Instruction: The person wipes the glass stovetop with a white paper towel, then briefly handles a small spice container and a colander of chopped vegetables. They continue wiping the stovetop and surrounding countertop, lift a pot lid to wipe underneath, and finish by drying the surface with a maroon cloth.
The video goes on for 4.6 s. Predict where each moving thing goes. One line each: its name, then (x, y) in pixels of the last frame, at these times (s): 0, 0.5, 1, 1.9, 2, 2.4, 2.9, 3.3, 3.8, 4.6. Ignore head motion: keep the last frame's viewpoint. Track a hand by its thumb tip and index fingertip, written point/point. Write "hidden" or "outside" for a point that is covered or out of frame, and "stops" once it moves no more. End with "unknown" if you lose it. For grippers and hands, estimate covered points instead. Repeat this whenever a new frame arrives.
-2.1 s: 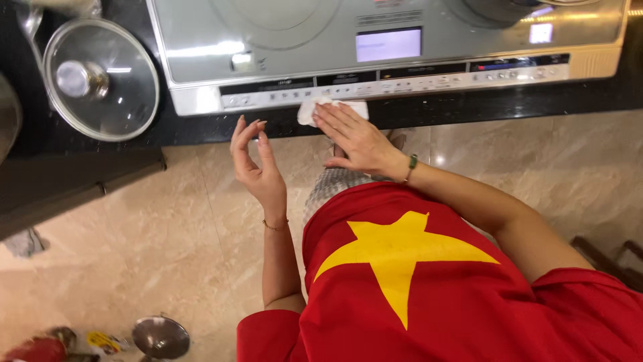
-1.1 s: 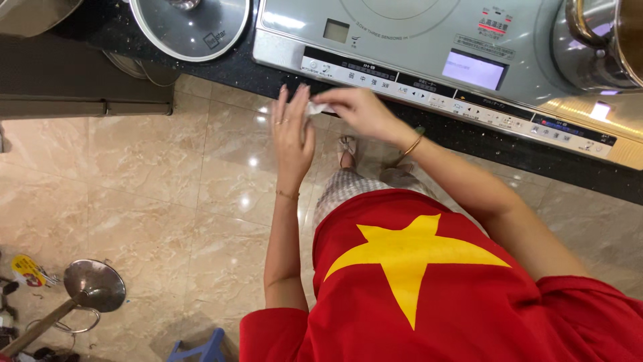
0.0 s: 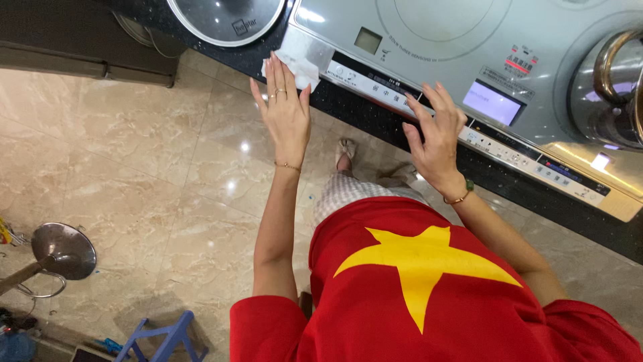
white paper towel: (294, 72) (369, 114) (266, 36) (346, 112) (322, 98) (362, 133) (450, 165) (592, 193) outside (557, 220)
left hand: (307, 84)/(281, 59) (372, 126)/(369, 105) (274, 52)/(262, 31) (344, 124)/(342, 100) (321, 113)/(317, 91) (355, 145)/(361, 124) (435, 164)/(457, 148) (570, 183)/(574, 171) (548, 189)/(555, 170) (453, 141)/(447, 135)
right hand: (405, 124)/(409, 97) (424, 119)/(426, 98) (430, 128)/(432, 108) (441, 136)/(443, 118) (443, 144)/(447, 127) (449, 162)/(456, 145) (494, 195)/(505, 181) (579, 217)/(623, 206) (599, 164)/(638, 129) (571, 219)/(554, 210)

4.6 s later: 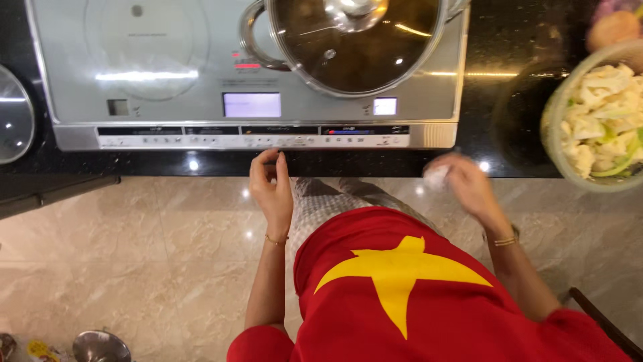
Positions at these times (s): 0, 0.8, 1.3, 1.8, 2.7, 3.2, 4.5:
white paper towel: (437, 177) (421, 193) (411, 203) (525, 25) (336, 12) (286, 4) (357, 89)
steel soup pot with glass lid: (355, 28) (355, 28) (355, 28) (410, 36) (200, 29) (151, 23) (164, 78)
left hand: (281, 157)/(276, 153) (232, 145)/(232, 140) (256, 89)/(269, 78) (300, 52)/(310, 59) (101, 49)/(131, 65) (68, 42)/(97, 60) (221, 154)/(230, 148)
right hand: (448, 171)/(431, 169) (376, 171)/(377, 163) (404, 187)/(400, 195) (534, 17)/(532, 25) outside outside (363, 58)/(355, 62)

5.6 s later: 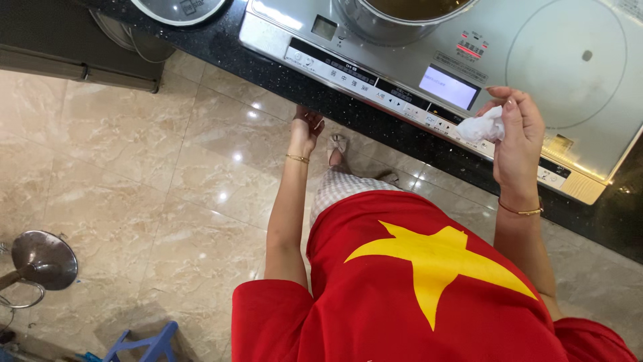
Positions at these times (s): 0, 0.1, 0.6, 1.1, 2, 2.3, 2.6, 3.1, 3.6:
white paper towel: (482, 127) (478, 128) (461, 131) (459, 131) (453, 125) (452, 117) (497, 98) (511, 72) (634, 77)
left hand: (299, 100)/(312, 107) (302, 102)/(311, 108) (312, 111)/(301, 104) (313, 117)/(300, 102) (311, 117)/(302, 107) (320, 127)/(304, 117) (364, 179)/(359, 159) (472, 170)/(486, 150) (533, 169)/(545, 153)
right hand: (511, 100)/(494, 92) (505, 101)/(489, 95) (481, 107)/(468, 99) (478, 106)/(465, 100) (472, 101)/(458, 96) (453, 117)/(462, 93) (511, 96)/(520, 88) (484, 106)/(517, 68) (589, 95)/(642, 72)

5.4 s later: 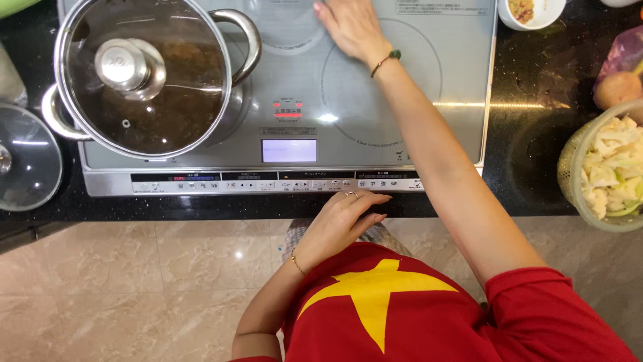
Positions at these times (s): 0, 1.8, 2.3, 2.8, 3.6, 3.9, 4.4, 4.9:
white paper towel: hidden hidden hidden hidden (321, 146) (405, 158) (486, 163) (487, 126)
left hand: (382, 218)/(386, 198) (353, 221)/(356, 201) (368, 217)/(370, 198) (336, 220)/(336, 200) (307, 255)/(311, 236) (328, 266)/(335, 248) (384, 262)/(393, 244) (422, 260)/(431, 242)

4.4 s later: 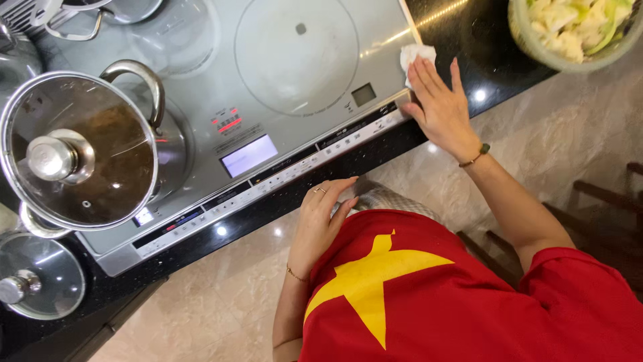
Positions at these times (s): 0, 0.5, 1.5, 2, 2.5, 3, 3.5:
white paper towel: (417, 60) (401, 25) (394, 84) (364, 114) (434, 82) (445, 49) outside
left hand: (354, 201)/(352, 180) (387, 181)/(385, 160) (388, 189)/(386, 167) (345, 122)/(333, 107) (424, 120)/(412, 101) (415, 152)/(416, 141) (416, 153)/(418, 144)
right hand: (403, 106)/(412, 64) (401, 70)/(396, 35) (406, 99)/(390, 91) (385, 109)/(368, 91) (452, 79)/(449, 72) (420, 90)/(444, 47) (399, 31)/outside

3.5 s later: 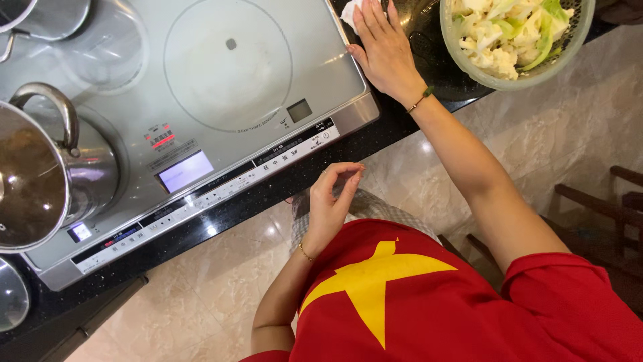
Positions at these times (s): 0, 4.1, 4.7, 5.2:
white paper towel: (356, 14) hidden (219, 142) (172, 167)
left hand: (357, 178)/(359, 168) (237, 250)/(237, 241) (230, 267)/(231, 260) (188, 242)/(183, 237)
right hand: (350, 49)/(358, 10) (175, 120)/(169, 97) (229, 178)/(218, 149) (264, 93)/(267, 64)

